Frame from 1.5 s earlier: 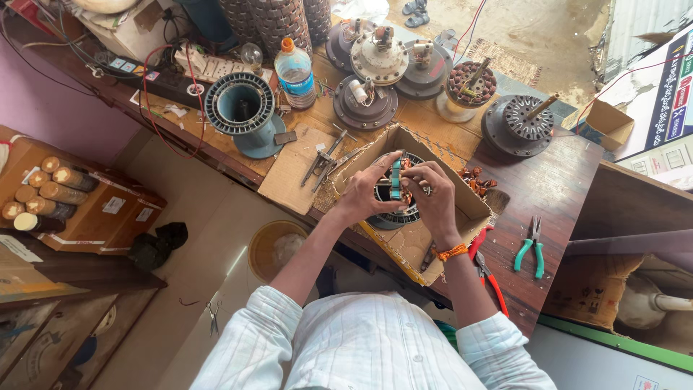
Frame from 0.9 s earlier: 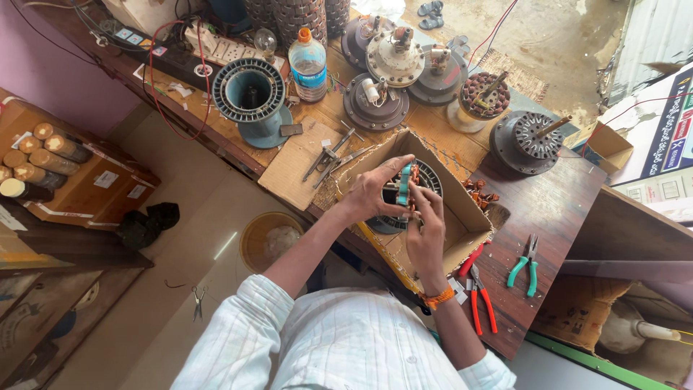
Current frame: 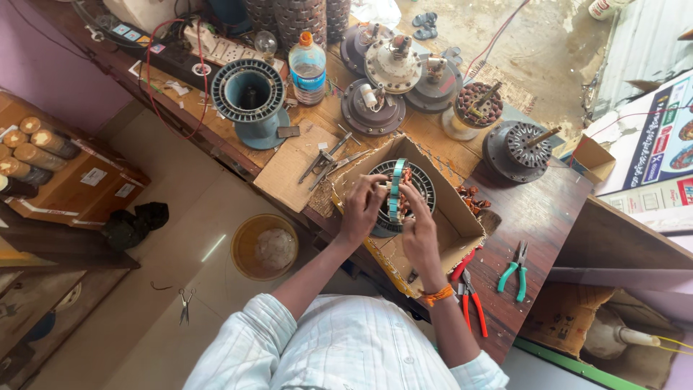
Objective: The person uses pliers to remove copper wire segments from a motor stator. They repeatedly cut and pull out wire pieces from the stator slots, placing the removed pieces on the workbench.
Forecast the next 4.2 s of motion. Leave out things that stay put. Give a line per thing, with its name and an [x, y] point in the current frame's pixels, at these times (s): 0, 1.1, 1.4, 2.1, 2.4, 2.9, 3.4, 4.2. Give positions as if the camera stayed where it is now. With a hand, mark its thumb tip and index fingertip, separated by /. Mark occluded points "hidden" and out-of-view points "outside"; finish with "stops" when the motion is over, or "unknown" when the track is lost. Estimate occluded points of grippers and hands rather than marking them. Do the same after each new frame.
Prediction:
left hand: [386, 179]/[386, 172] [398, 202]/[390, 183] [411, 222]/[409, 156] [408, 220]/[411, 152] [408, 221]/[409, 153] [406, 218]/[403, 156] [394, 172]/[389, 178] [406, 210]/[395, 178]
right hand: [413, 223]/[403, 183] [413, 208]/[423, 183] [409, 201]/[412, 189] [410, 223]/[411, 182] [409, 219]/[413, 183] [416, 219]/[410, 181] [411, 219]/[409, 186] [409, 207]/[413, 188]

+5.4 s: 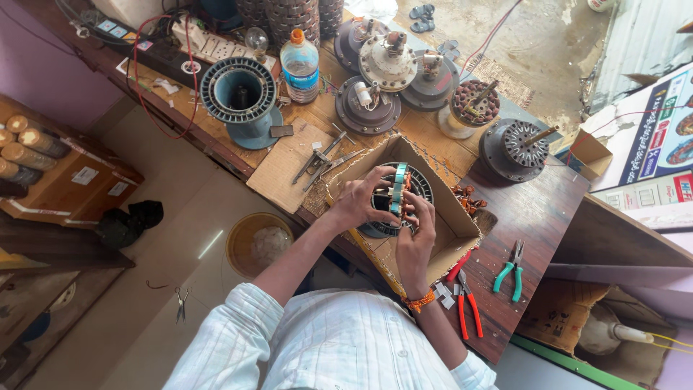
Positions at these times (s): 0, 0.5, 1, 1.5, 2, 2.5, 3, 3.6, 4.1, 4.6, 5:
left hand: [400, 223]/[393, 168] [392, 223]/[386, 170] [382, 177]/[380, 179] [376, 185]/[377, 192] [400, 230]/[400, 177] [401, 223]/[404, 160] [398, 225]/[405, 157] [397, 224]/[403, 158] [398, 223]/[400, 159] [389, 190]/[388, 153] [386, 188]/[383, 185]
right hand: [404, 227]/[406, 193] [405, 226]/[397, 190] [395, 226]/[398, 188] [399, 225]/[403, 190] [401, 209]/[403, 196] [404, 192]/[405, 182] [406, 218]/[406, 187] [407, 220]/[403, 192] [409, 208]/[400, 188] [381, 232]/[404, 185] [384, 231]/[401, 187]

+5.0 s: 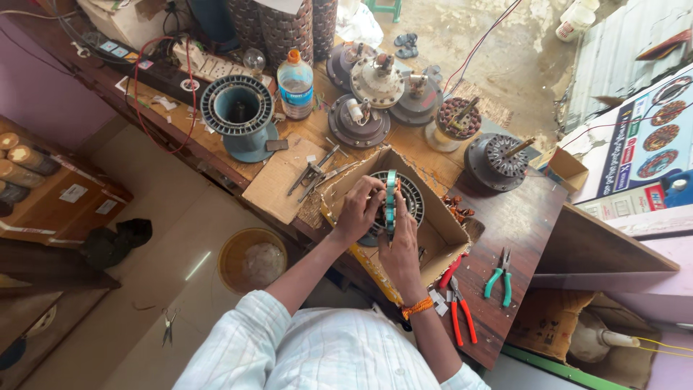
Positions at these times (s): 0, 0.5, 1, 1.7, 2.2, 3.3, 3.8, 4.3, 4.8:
motor stator with copper coils and teal rim: [391, 202] [395, 198] [399, 194] [401, 201] [400, 200] [402, 196] [405, 190] stops
left hand: [384, 191]/[382, 189] [374, 201]/[369, 192] [400, 236]/[394, 180] [399, 233]/[399, 174] [399, 234]/[397, 178] [400, 229]/[400, 173] [398, 239]/[401, 171] [400, 220]/[401, 160] [401, 221]/[404, 160]
right hand: [383, 234]/[399, 190] [387, 233]/[406, 193] [445, 227]/[475, 202] [419, 220]/[422, 199] [409, 207]/[412, 194] [412, 206]/[413, 192] [432, 197]/[430, 186] [405, 201]/[409, 182] [405, 191]/[406, 183]

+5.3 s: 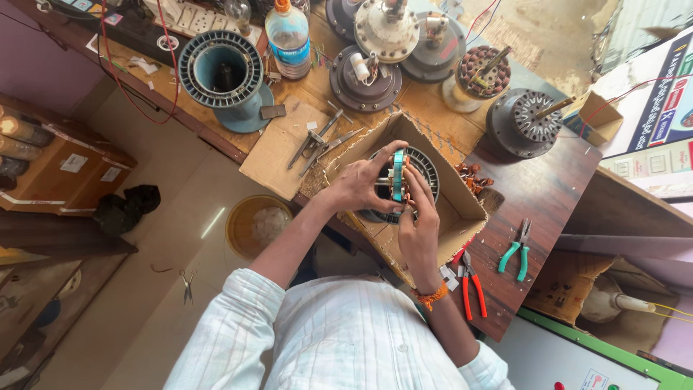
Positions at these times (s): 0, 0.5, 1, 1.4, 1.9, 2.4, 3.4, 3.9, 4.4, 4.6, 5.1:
left hand: [401, 210]/[403, 140] [399, 218]/[408, 148] [397, 210]/[411, 146] [387, 188]/[390, 167] [392, 185]/[391, 175] [371, 178]/[374, 173] [407, 216]/[413, 145] [406, 210]/[408, 138] [398, 212]/[396, 137] [401, 213]/[402, 142] [409, 214]/[417, 146]
right hand: [406, 209]/[405, 168] [407, 219]/[406, 182] [406, 225]/[421, 181] [414, 236]/[436, 218] [404, 237]/[420, 216] [405, 237]/[415, 216] [413, 194]/[433, 168] [406, 177]/[445, 137] [382, 218]/[406, 175] [399, 216]/[436, 173] [414, 216]/[440, 194]

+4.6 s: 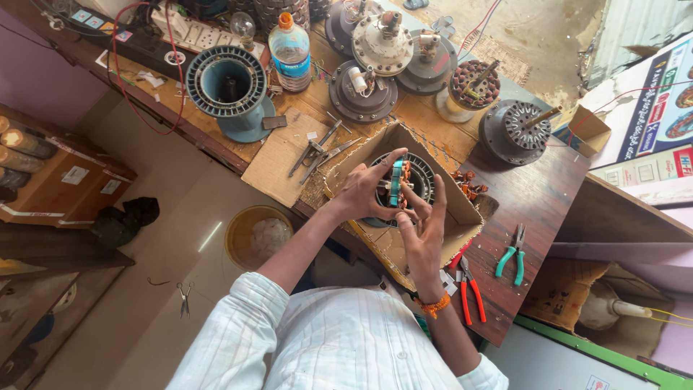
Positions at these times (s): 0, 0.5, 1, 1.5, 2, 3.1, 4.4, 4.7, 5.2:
motor stator with copper coils and teal rim: [400, 184] [409, 188] [409, 187] [404, 185] [403, 180] [401, 180] [414, 176] [412, 172] [410, 171]
left hand: [400, 219]/[402, 150] [408, 220]/[416, 154] [408, 220]/[416, 153] [407, 219]/[409, 147] [390, 189]/[394, 174] [383, 185]/[386, 175] [406, 211]/[412, 152] [420, 176]/[407, 135] [391, 177]/[385, 140]
right hand: [399, 219]/[435, 179] [413, 220]/[439, 199] [412, 218]/[427, 200] [425, 209]/[422, 192] [394, 207]/[433, 174] [392, 214]/[408, 192] [453, 254]/[451, 242] [463, 257]/[461, 246] [502, 279]/[500, 269]

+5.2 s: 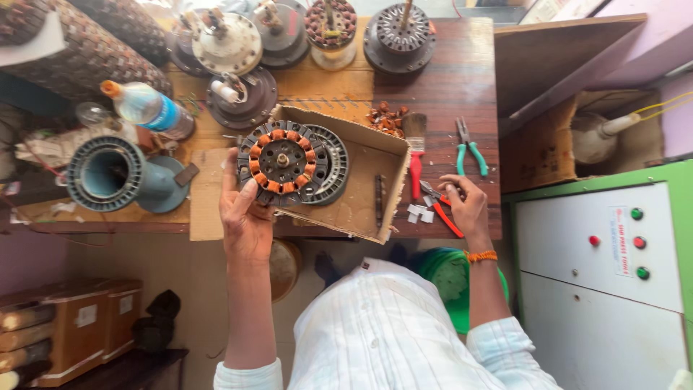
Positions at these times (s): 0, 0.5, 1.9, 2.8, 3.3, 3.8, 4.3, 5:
motor stator with copper coils and teal rim: [281, 161] [320, 159] [314, 159] [325, 164] [324, 162] [308, 166] [308, 166] [315, 163]
red-handled cutting pliers: [441, 207] [445, 201] [356, 195] [342, 195] [339, 196] [341, 200] [348, 203] [346, 212]
left hand: [256, 186]/[238, 151] [299, 173]/[286, 149] [291, 161]/[293, 163] [299, 120]/[292, 122] [297, 127]/[296, 116] [323, 241]/[319, 247] [361, 249]/[362, 252] [272, 128]/[265, 133]
right hand: [450, 187]/[444, 179] [442, 217]/[455, 192] [380, 195]/[371, 183] [358, 190]/[350, 170] [359, 190]/[353, 179] [369, 199]/[357, 171] [353, 214]/[343, 213] [346, 228]/[339, 233]

